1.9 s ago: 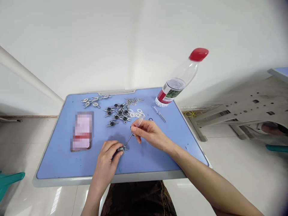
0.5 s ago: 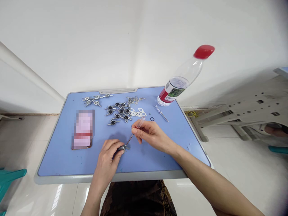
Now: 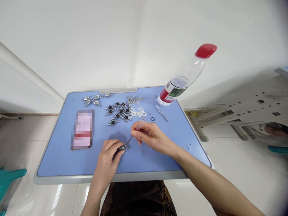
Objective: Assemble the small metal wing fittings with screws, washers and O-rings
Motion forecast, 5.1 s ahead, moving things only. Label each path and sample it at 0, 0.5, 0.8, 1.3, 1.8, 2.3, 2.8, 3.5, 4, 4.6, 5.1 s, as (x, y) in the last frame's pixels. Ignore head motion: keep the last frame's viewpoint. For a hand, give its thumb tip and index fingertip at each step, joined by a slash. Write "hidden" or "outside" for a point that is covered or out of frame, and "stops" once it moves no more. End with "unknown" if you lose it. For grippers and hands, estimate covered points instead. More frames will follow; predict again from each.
clear-handled screwdriver with red collar: (134, 134) (134, 135) (134, 136) (133, 142) (132, 139) (133, 141) (133, 141) (131, 142) (131, 144) stops
right hand: (131, 131)/(136, 138) (131, 132)/(136, 139) (131, 135)/(135, 141) (126, 144)/(134, 145) (125, 140)/(123, 128) (126, 142)/(132, 139) (137, 137)/(126, 132) (136, 140)/(125, 136) (134, 143)/(125, 138) (134, 145)/(122, 137) (131, 146)/(125, 140)

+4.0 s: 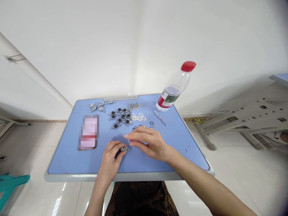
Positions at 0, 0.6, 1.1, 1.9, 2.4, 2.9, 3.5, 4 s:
right hand: (133, 141)/(125, 136) (133, 143)/(123, 135) (131, 143)/(126, 139) (133, 138)/(126, 129) (131, 137)/(126, 132) (134, 136)/(125, 132) (123, 138)/(125, 135) (127, 139)/(120, 135)

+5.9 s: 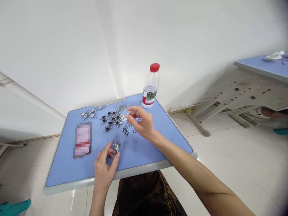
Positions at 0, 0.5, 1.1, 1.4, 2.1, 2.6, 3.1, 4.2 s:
clear-handled screwdriver with red collar: (128, 122) (141, 119) (139, 119) (138, 119) (140, 114) (138, 115) (139, 115) (132, 120)
left hand: (118, 153)/(112, 142) (117, 150)/(120, 144) (116, 150)/(120, 147) (116, 150)/(120, 147) (118, 151)/(119, 147) (118, 150)/(119, 146) (120, 152)/(117, 144) (127, 139)/(126, 136)
right hand: (127, 115)/(128, 112) (138, 105)/(136, 105) (137, 109)/(136, 106) (136, 109)/(135, 106) (137, 108)/(137, 109) (134, 112)/(134, 111) (136, 109)/(136, 109) (134, 108)/(134, 109)

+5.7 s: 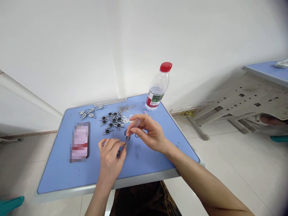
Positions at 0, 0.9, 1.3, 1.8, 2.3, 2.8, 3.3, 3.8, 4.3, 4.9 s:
clear-handled screwdriver with red collar: (130, 134) (133, 131) (130, 133) (125, 139) (122, 140) (122, 139) (120, 142) (119, 143) (119, 146) (119, 146)
left hand: (123, 144)/(126, 146) (119, 153)/(118, 148) (118, 155)/(121, 152) (118, 157)/(122, 151) (119, 155)/(121, 150) stops
right hand: (132, 129)/(131, 120) (134, 126)/(133, 118) (132, 128)/(131, 120) (125, 137)/(123, 129) (123, 136)/(121, 128) (123, 136)/(120, 129) (121, 142)/(113, 133) (118, 142)/(111, 139) (114, 144)/(108, 141) (115, 146)/(107, 141)

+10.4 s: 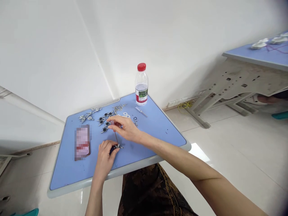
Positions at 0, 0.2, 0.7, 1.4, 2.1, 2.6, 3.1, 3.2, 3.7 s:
clear-handled screwdriver with red collar: (115, 130) (114, 132) (114, 135) (112, 139) (112, 137) (115, 135) (113, 136) stops
right hand: (109, 127)/(106, 123) (110, 130)/(107, 128) (112, 134)/(110, 136) (112, 135)/(105, 137) (112, 133)/(106, 136) (109, 133)/(113, 135) (109, 136)/(112, 138) (108, 136)/(111, 138) (110, 133)/(104, 134)

